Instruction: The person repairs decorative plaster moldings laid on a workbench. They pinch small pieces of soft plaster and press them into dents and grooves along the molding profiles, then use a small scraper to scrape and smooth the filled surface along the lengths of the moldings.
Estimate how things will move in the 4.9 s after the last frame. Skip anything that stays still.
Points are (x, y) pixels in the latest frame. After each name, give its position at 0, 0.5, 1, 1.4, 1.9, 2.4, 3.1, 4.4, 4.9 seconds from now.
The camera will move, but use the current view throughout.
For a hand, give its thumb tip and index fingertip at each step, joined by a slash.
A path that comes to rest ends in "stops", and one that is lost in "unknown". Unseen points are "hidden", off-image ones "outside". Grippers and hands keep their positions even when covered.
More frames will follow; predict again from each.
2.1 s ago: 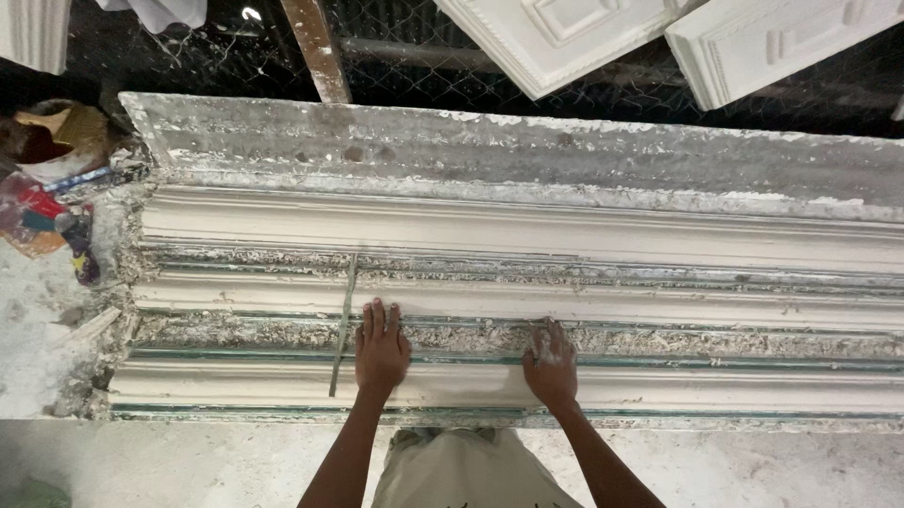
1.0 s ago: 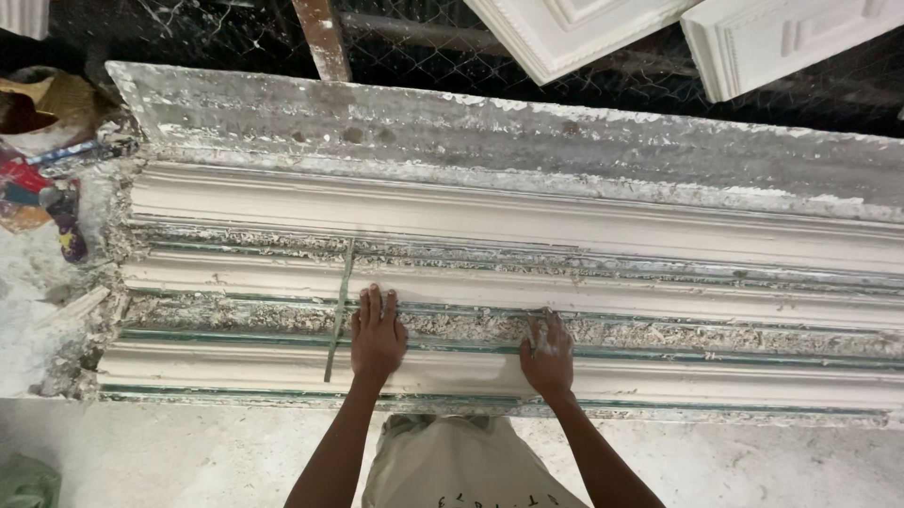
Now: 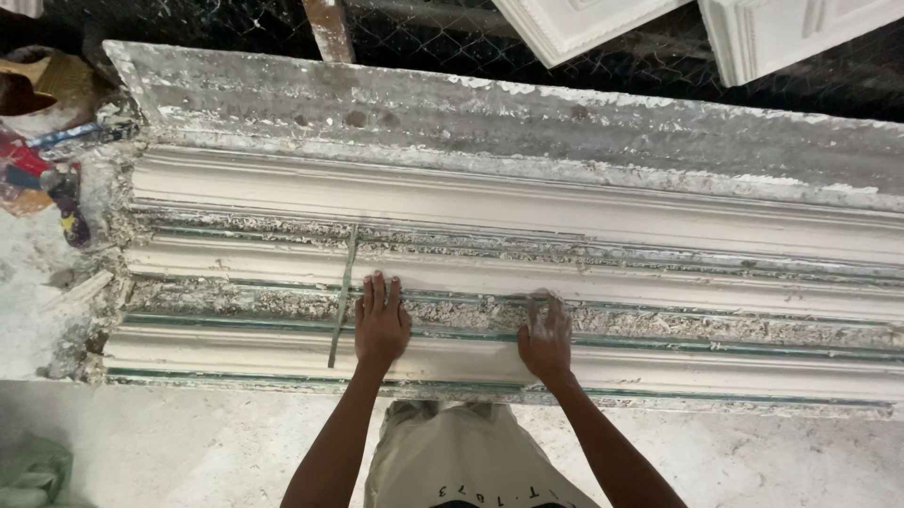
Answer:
green plastic sack strip: (345, 295) (350, 270) (387, 298) (360, 367) (317, 442) outside outside outside (177, 443)
left hand: (402, 304)/(395, 273) (353, 258)/(344, 253) (381, 304)/(381, 298) (354, 374)/(350, 374) (319, 458)/(311, 453) outside outside outside (163, 476)/(158, 464)
right hand: (521, 318)/(529, 288) (518, 317)/(521, 287) (424, 317)/(422, 286) (371, 348)/(363, 351) (322, 432)/(330, 426) outside outside outside (205, 433)/(211, 427)

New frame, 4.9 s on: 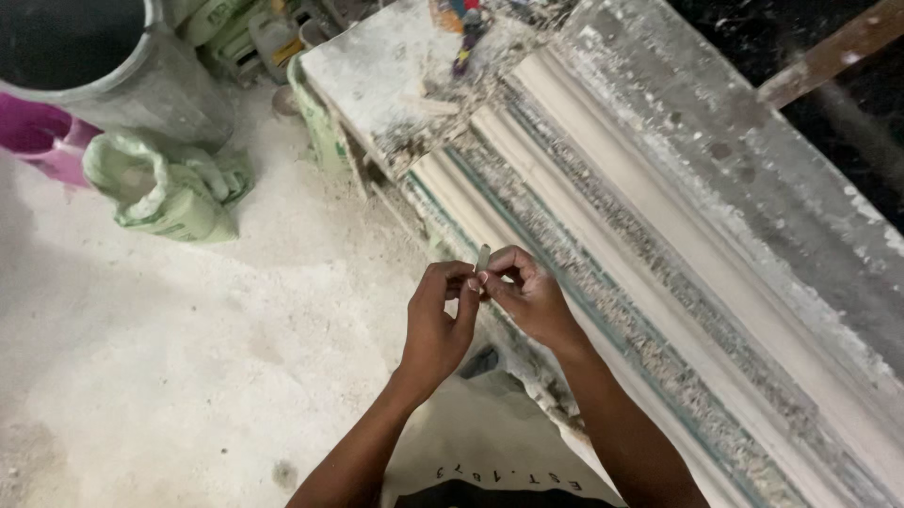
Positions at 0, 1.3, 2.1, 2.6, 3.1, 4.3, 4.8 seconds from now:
green plastic sack strip: (480, 268) (533, 127) (536, 141) (509, 168) (513, 176) (698, 227) (563, 206)
thin green plastic strand: hidden hidden hidden hidden hidden (488, 160) (507, 145)
left hand: (473, 282)/(473, 272) (525, 130)/(525, 128) (527, 132)/(533, 135) (515, 144)/(511, 126) (521, 143)/(527, 133) (470, 137)/(465, 140) (511, 120)/(513, 112)
right hand: (484, 276)/(488, 275) (541, 129)/(541, 132) (541, 147)/(543, 141) (534, 152)/(534, 157) (532, 157)/(531, 164) (787, 232)/(783, 235) (608, 196)/(601, 196)

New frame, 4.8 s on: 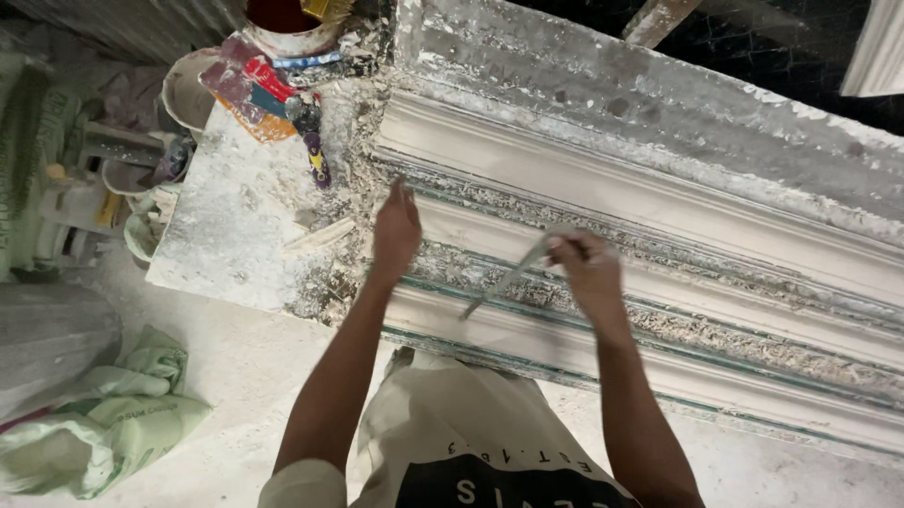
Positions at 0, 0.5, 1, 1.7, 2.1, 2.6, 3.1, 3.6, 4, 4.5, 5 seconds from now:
green plastic sack strip: (520, 268) (472, 280) (486, 278) (717, 214) (510, 278) (497, 253) (496, 265) (666, 226) (563, 245) (486, 232) (492, 242)
thin green plastic strand: hidden hidden hidden (445, 234) (464, 230) stops
thin green plastic strand: hidden hidden hidden hidden hidden hidden hidden (427, 242) (404, 220) stops
left hand: (409, 194)/(403, 179) (479, 250)/(477, 240) (479, 249)/(477, 240) (385, 224)/(381, 221) (431, 223)/(425, 202) (491, 244)/(489, 235) (491, 243)/(486, 238) (387, 219)/(385, 222) (470, 235)/(454, 245) (483, 247)/(493, 258) (486, 251)/(493, 259)
right hand: (556, 238)/(548, 237) (494, 249)/(496, 248) (490, 252)/(492, 244) (801, 223)/(787, 220) (526, 244)/(520, 246) (504, 245)/(506, 239) (501, 247)/(508, 240) (752, 207)/(745, 217) (575, 207)/(572, 218) (508, 227)/(500, 240) (507, 220)/(484, 228)

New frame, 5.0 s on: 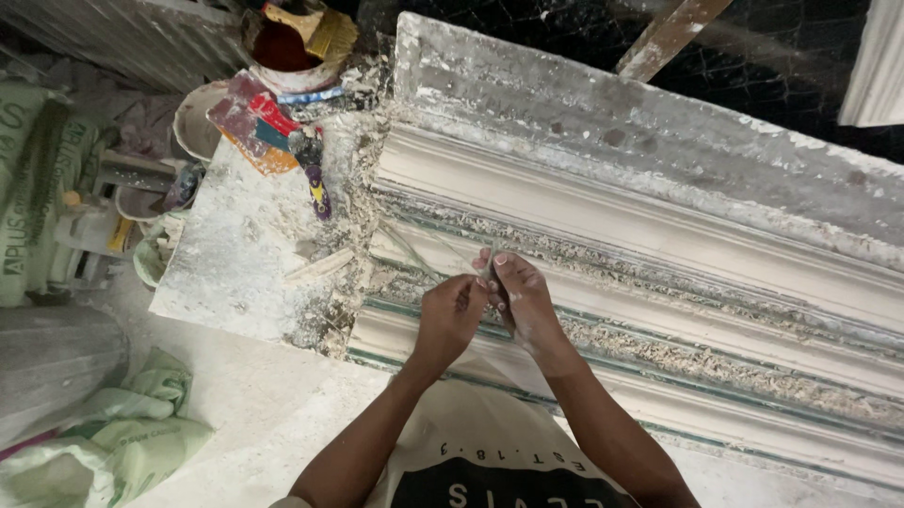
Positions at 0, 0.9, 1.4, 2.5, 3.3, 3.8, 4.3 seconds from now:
green plastic sack strip: (487, 275) (512, 298) (567, 293) (633, 334) (671, 320) (678, 318) (652, 304)
left hand: (481, 285)/(488, 292) (487, 301)/(491, 295) (546, 308)/(543, 306) (644, 355)/(656, 345) (667, 312)/(662, 307) (678, 330)/(677, 317) (654, 310)/(654, 308)
right hand: (502, 253)/(480, 260) (554, 287)/(537, 269) (564, 299)/(545, 289) (627, 344)/(616, 339) (665, 309)/(688, 313) (674, 316)/(682, 314) (651, 304)/(653, 296)

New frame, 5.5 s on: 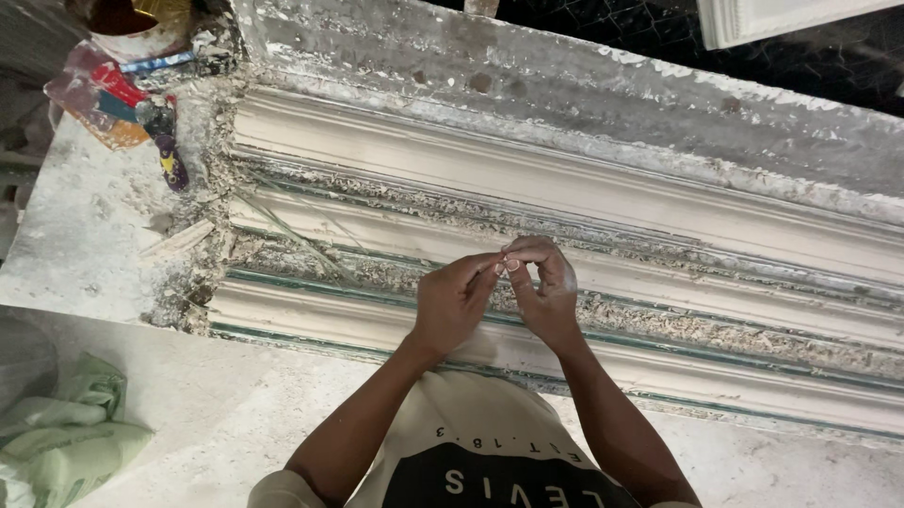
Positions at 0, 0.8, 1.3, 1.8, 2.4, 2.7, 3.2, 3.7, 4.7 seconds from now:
green plastic sack strip: (504, 261) (498, 259) (495, 264) (517, 277) (517, 277) (514, 269) (516, 272) (503, 270) (465, 276)
left hand: (499, 267)/(499, 252) (482, 261)/(491, 265) (488, 278)/(493, 283) (505, 301)/(520, 305) (494, 299)/(503, 313) (495, 297)/(491, 294) (471, 278)/(486, 285) (490, 280)/(484, 279) (464, 262)/(462, 266)
right hand: (508, 264)/(512, 260) (499, 273)/(492, 274) (519, 264)/(497, 265) (511, 276)/(526, 257) (533, 265)/(538, 272) (534, 262)/(532, 274) (525, 264)/(534, 264) (510, 274)/(526, 273) (496, 292)/(492, 298)

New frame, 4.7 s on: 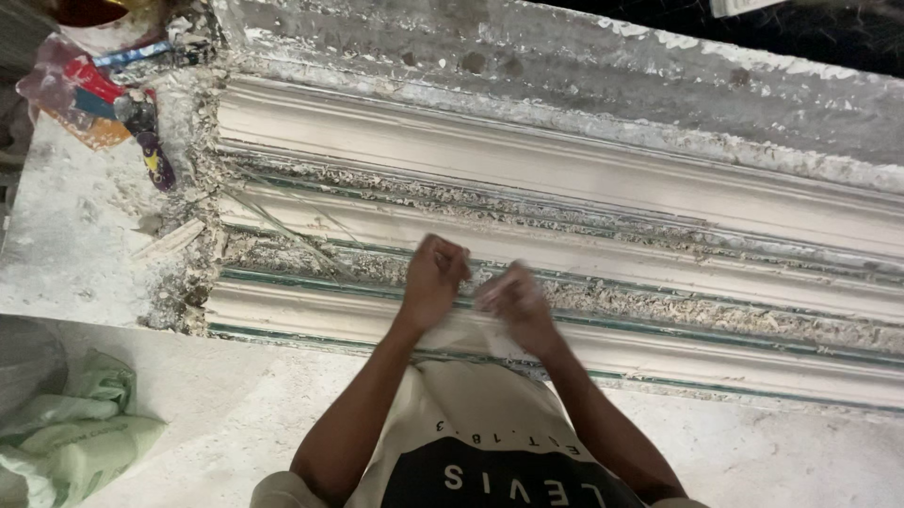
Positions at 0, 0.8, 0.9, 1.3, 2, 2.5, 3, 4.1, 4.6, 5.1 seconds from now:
green plastic sack strip: (463, 271) (430, 227) stops
thin green plastic strand: (338, 226) (338, 226) (338, 226) (322, 230) (400, 244) (475, 258) (464, 259) (475, 311) (362, 314) (185, 413)
left hand: (462, 254)/(461, 258) (429, 239)/(429, 236) (426, 249)/(418, 241) (341, 250)/(349, 224) (472, 305)/(486, 292) (460, 290)/(464, 279) (465, 271)/(468, 269) (462, 313)/(473, 308) (382, 290)/(381, 288) (279, 383)/(280, 380)
right hand: (496, 283)/(492, 290) (525, 235)/(516, 234) (530, 243)/(522, 239) (520, 264)/(514, 261) (480, 263)/(449, 276) (490, 240)/(472, 255) (483, 253)/(459, 253) (483, 309)/(471, 309) (408, 286)/(384, 273) (284, 341)/(281, 337)

